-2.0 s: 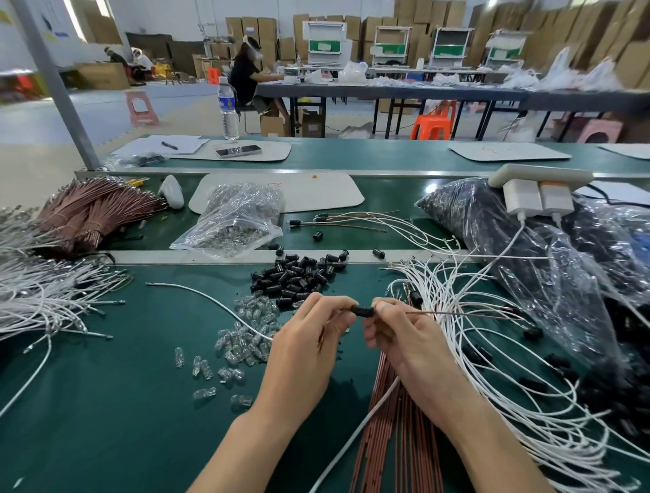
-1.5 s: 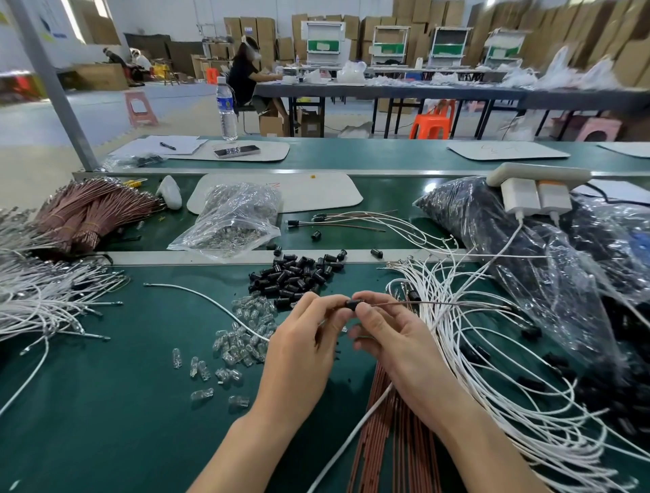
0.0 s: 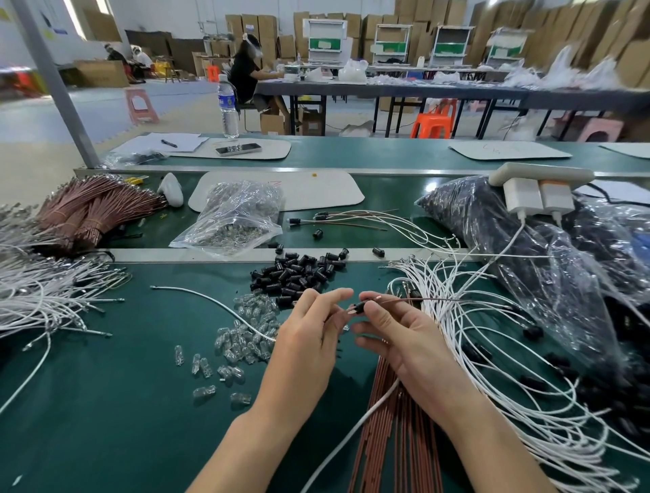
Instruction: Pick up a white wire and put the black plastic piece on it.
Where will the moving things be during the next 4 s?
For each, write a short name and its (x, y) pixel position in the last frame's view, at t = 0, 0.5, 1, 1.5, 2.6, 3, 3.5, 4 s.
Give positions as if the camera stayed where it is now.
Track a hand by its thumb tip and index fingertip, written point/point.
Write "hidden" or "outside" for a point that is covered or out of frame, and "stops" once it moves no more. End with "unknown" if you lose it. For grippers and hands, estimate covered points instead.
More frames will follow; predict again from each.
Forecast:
black plastic sleeve: (361, 307) (374, 297) (366, 301) (378, 293) (379, 297) (361, 306) (376, 296) (391, 297)
white wire: (254, 328) (271, 319) (343, 310) (345, 298) (391, 288) (398, 285) (416, 283) (426, 281)
copper-brown wire: (432, 299) (444, 293) (440, 292) (447, 291) (448, 293) (431, 296) (431, 288) (431, 288)
left hand: (343, 312)/(352, 290) (343, 317)/(343, 314) (344, 313)/(342, 306) (336, 310)/(333, 291) (328, 307)/(328, 303) (342, 318)/(348, 310) (342, 313)/(345, 315) (335, 306)/(341, 313)
right hand: (368, 304)/(356, 293) (382, 297)/(372, 285) (374, 303)/(363, 285) (387, 294)/(372, 280) (385, 297)/(370, 284) (366, 305)/(354, 290) (378, 294)/(369, 285) (371, 307)/(376, 287)

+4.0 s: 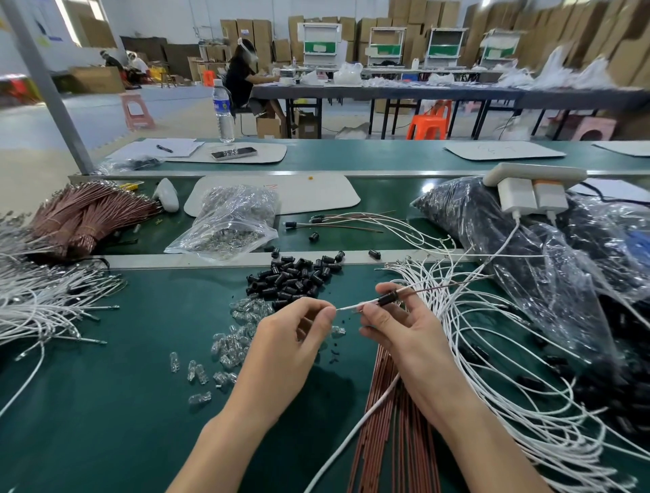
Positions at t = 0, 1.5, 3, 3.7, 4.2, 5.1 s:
white wire: (421, 283) (434, 286) (424, 289) (425, 289) (423, 294) (422, 296)
copper-brown wire: (427, 290) (433, 300) (421, 304) (420, 302) (418, 305) (422, 300)
left hand: (331, 309)/(337, 316) (259, 310)/(233, 297) (342, 315)/(343, 305) (340, 320)/(344, 309) (342, 319)/(346, 299) (341, 321)/(344, 314)
right hand: (367, 310)/(372, 289) (366, 303)/(355, 305) (362, 302)/(349, 308) (360, 304)/(348, 307) (358, 306)/(348, 311) (360, 311)/(348, 303)

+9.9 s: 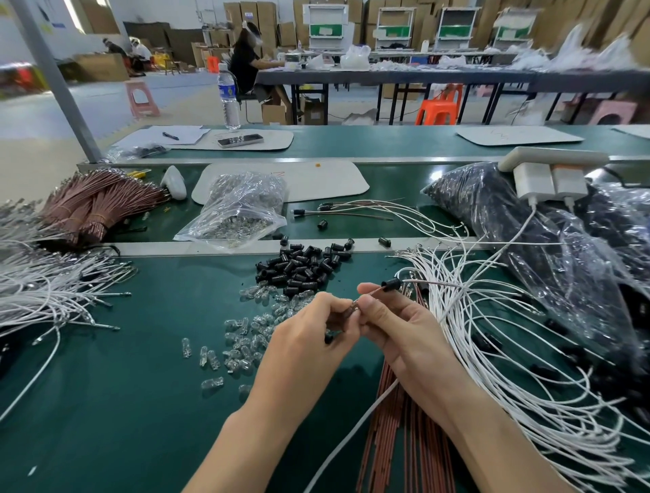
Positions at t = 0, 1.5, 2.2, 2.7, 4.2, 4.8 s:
black plastic sleeve: (391, 285) (369, 293) (364, 298) (361, 303) hidden hidden
white wire: (432, 282) (424, 281) (426, 281) (425, 282) (427, 299) (427, 293)
copper-brown wire: (427, 283) (418, 281) (421, 290) (420, 290) (407, 302) (404, 296)
left hand: (359, 316)/(353, 311) (355, 313)/(351, 308) (354, 312)/(351, 292) (356, 309)/(352, 287) (332, 294)/(341, 318) (330, 290)/(341, 301)
right hand: (363, 302)/(354, 290) (377, 288)/(353, 288) (377, 286)/(353, 286) (373, 296)/(364, 286) (357, 302)/(344, 305) (378, 288)/(362, 284)

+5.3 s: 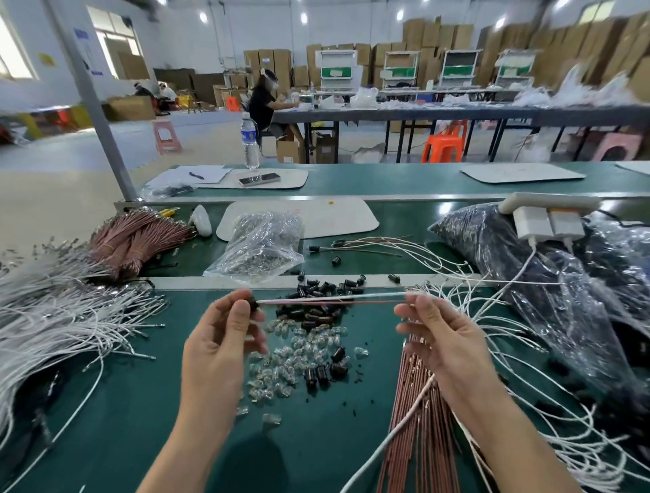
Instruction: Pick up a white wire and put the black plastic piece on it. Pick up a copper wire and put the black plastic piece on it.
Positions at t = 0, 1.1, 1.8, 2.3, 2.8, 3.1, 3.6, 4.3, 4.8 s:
black plastic sleeve: (252, 304) (325, 244) stops
white wire: (371, 295) (394, 245) stops
copper-brown wire: (340, 302) (361, 259) stops
copper-brown wire: hidden hidden hidden (283, 296) (241, 335) (266, 328) (284, 337) (326, 334) (386, 322)
black plastic sleeve: hidden hidden hidden hidden (339, 372) (350, 341) (378, 323) (365, 331) (370, 327)
left hand: (245, 310)/(258, 299) (355, 349)/(345, 325) (395, 379)/(390, 396) (272, 289)/(284, 299) (276, 323)/(281, 323) (287, 321)/(294, 325) (316, 332)/(320, 329) (329, 336)/(332, 331) (322, 338)/(328, 335)
right hand: (420, 303)/(402, 299) (402, 336)/(392, 325) (441, 332)/(428, 312) (375, 329)/(368, 323) (335, 368)/(337, 355) (350, 347)/(348, 335) (387, 323)/(379, 313) (371, 331)/(368, 321) (374, 330)/(373, 318)

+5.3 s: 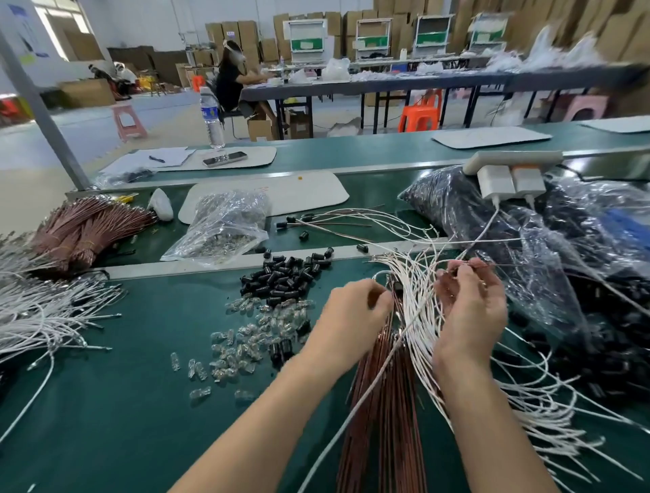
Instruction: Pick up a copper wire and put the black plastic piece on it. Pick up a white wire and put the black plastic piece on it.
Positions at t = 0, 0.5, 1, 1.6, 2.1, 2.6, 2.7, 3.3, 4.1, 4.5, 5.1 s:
copper-brown wire: (487, 265) (532, 271) (493, 248) (444, 220) (449, 228) (424, 245) (415, 246) (383, 271) (378, 279) (372, 286) (368, 285)
black plastic sleeve: (454, 270) (459, 272) (446, 268) (384, 278) (386, 280) (384, 281) (379, 280) (350, 293) (341, 298) (332, 302) (329, 305)
white wire: hidden (418, 301) (329, 254) (240, 341) (210, 346) (215, 346) (223, 345) (217, 357) (219, 354) (219, 350) (228, 353)
left hand: (387, 291)/(388, 304) (404, 299)/(406, 311) (281, 190)/(287, 203) (260, 256)/(257, 279) (198, 305)/(180, 291) (306, 330)/(308, 324) (307, 323)/(312, 310) (310, 321)/(312, 313) (311, 318)/(307, 322) (311, 315)/(304, 322) (314, 319)/(318, 311)
right hand: (464, 268)/(470, 261) (464, 272)/(469, 266) (449, 266)/(455, 260) (377, 276)/(377, 270) (387, 278)/(385, 266) (392, 279)/(382, 266) (383, 281)/(374, 266) (356, 289)/(349, 279) (345, 297)/(337, 286) (337, 299)/(332, 291) (334, 303)/(327, 294)

